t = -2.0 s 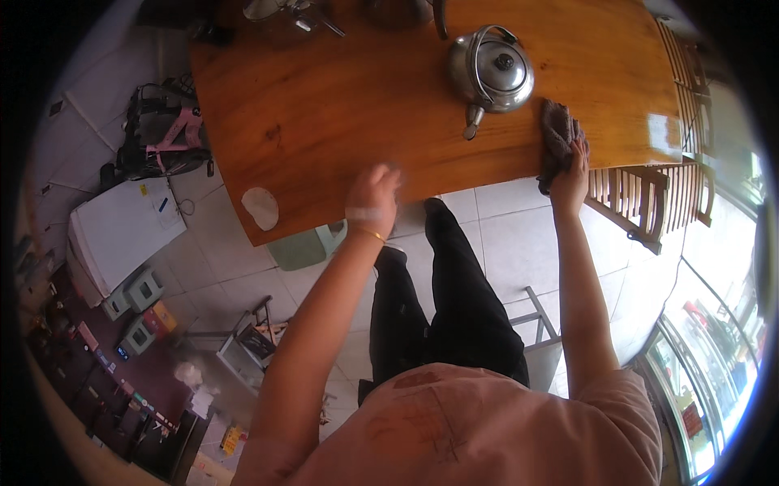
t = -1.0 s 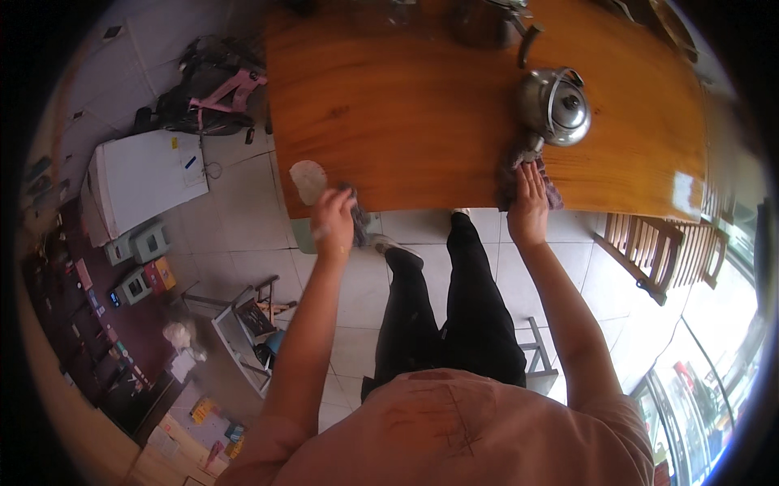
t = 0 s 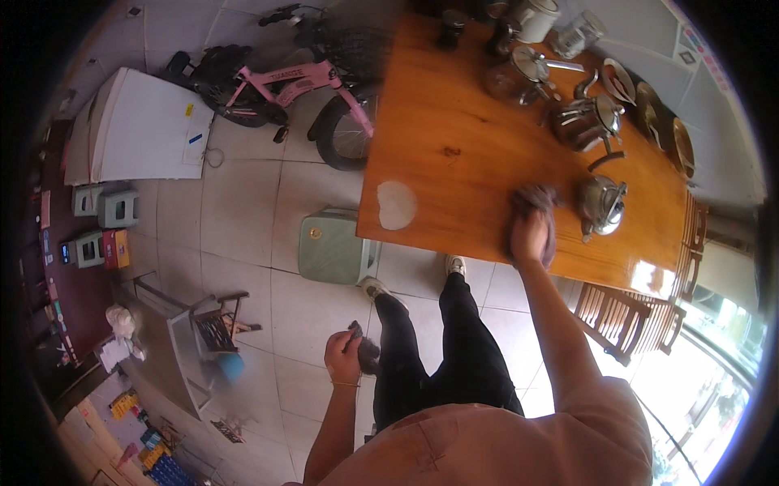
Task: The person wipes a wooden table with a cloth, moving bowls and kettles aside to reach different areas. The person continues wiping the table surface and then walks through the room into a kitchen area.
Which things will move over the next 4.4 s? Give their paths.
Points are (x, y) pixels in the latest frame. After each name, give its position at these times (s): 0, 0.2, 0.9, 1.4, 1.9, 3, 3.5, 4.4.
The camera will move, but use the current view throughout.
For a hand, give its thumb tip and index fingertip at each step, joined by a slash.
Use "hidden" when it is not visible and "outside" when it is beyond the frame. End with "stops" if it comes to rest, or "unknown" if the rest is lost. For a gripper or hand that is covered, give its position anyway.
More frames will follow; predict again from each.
purple-brown wiping cloth: (533, 213) (438, 109) (464, 230) (613, 245) (540, 229) (654, 290) (574, 310) hidden
grey steel wool scrubber: (365, 351) (366, 360) (356, 352) (405, 348) (394, 330) (590, 296) (604, 271) (605, 379)
round stainless steel kettle: (601, 204) (601, 204) (601, 204) (601, 204) (543, 194) (615, 233) hidden hidden
left hand: (357, 339)/(351, 329) (355, 349)/(350, 340) (348, 337)/(343, 328) (399, 330)/(395, 319) (397, 307)/(394, 296) (596, 275)/(600, 267) (615, 259)/(619, 252) (618, 379)/(617, 375)
right hand: (512, 208)/(512, 184) (442, 114)/(439, 91) (482, 251)/(481, 228) (604, 242)/(612, 233) (512, 219)/(515, 199) (648, 289)/(652, 293) (585, 314)/(584, 310) (468, 405)/(462, 402)

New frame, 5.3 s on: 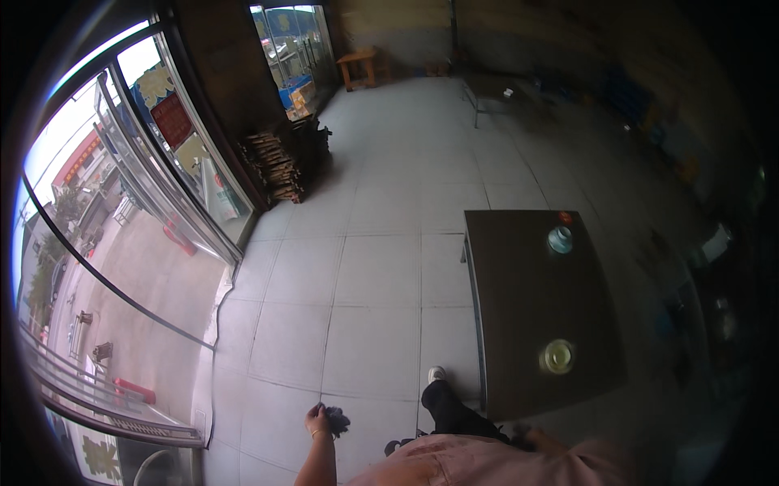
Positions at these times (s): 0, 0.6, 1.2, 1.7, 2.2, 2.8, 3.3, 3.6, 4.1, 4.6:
purple-brown wiping cloth: hidden (492, 312) hidden hidden hidden hidden (563, 142) (574, 159) (589, 184) (617, 179)
grey steel wool scrubber: (336, 420) (329, 355) (334, 229) (385, 180) (402, 155) (476, 126) (495, 126) (540, 118) (556, 127) (588, 131)
left hand: (322, 405)/(320, 404) (317, 345)/(315, 347) (330, 218)/(333, 224) (380, 170)/(380, 173) (402, 148)/(401, 151) (476, 120)/(475, 123) (496, 121)/(494, 123) (544, 115)/(543, 117) (558, 124)/(557, 124) (591, 130)/(590, 130)
right hand: (515, 425)/(523, 428) (490, 296)/(496, 289) (469, 263)/(477, 265) (481, 200)/(486, 206) (496, 165)/(496, 171) (533, 155)/(530, 158) (564, 138)/(563, 140) (573, 157)/(572, 160) (591, 183)/(591, 187) (617, 176)/(616, 182)

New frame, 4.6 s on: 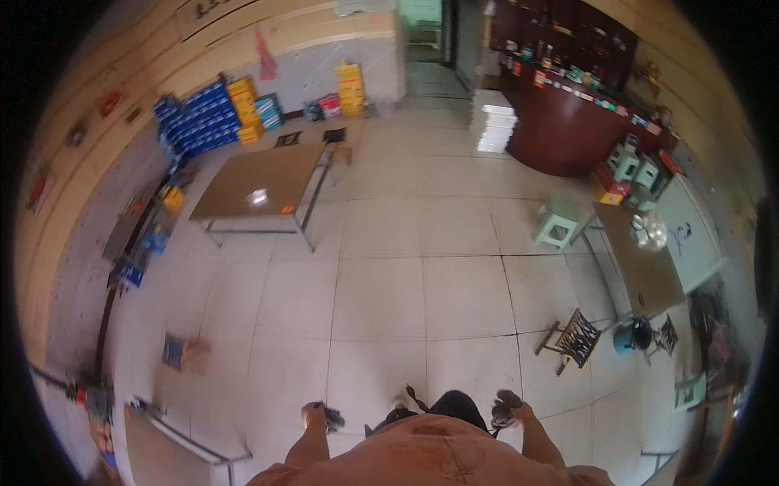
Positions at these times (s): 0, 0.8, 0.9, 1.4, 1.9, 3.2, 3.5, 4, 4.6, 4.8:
purple-brown wiping cloth: (504, 408) (475, 240) (465, 207) (475, 171) (481, 146) (466, 83) (470, 88) (464, 78) (453, 71) (450, 66)
grey steel wool scrubber: (332, 418) (370, 237) (375, 220) (391, 158) (382, 143) (401, 90) (416, 75) (414, 70) (413, 59) (416, 53)
left hand: (324, 403)/(321, 402) (314, 269)/(310, 271) (314, 257)/(309, 259) (389, 150)/(386, 150) (379, 136)/(377, 138) (397, 86)/(396, 88) (414, 72)/(412, 73) (411, 67)/(409, 69) (411, 57)/(410, 58) (415, 51)/(414, 52)
right hand: (504, 409)/(508, 409) (473, 238)/(477, 241) (468, 209)/(472, 210) (492, 233)/(497, 240) (479, 145)/(483, 148) (467, 84)/(471, 85) (465, 87)/(468, 90) (463, 77)/(464, 79) (452, 70)/(453, 71) (451, 67)/(452, 69)

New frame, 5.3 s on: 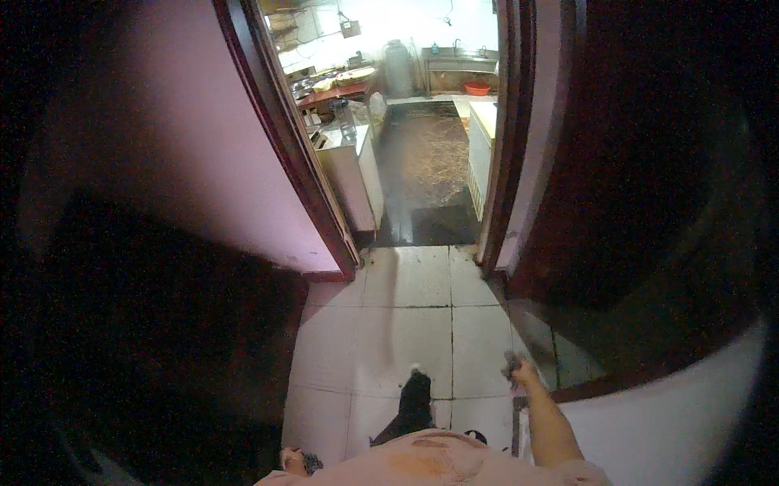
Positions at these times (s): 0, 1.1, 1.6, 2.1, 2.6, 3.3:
purple-brown wiping cloth: (512, 368) (459, 210) (436, 170) (418, 143) (404, 123) hidden
grey steel wool scrubber: (312, 463) (348, 245) (388, 154) (383, 132) (348, 138) (308, 133)
left hand: (297, 449)/(292, 446) (344, 235)/(340, 235) (390, 147)/(388, 147) (380, 129)/(378, 129) (343, 136)/(339, 138) (303, 133)/(300, 135)
right hand: (510, 376)/(513, 363) (459, 211)/(461, 209) (460, 193)/(465, 195) (446, 161)/(451, 164) (408, 119)/(409, 119) (358, 135)/(360, 135)

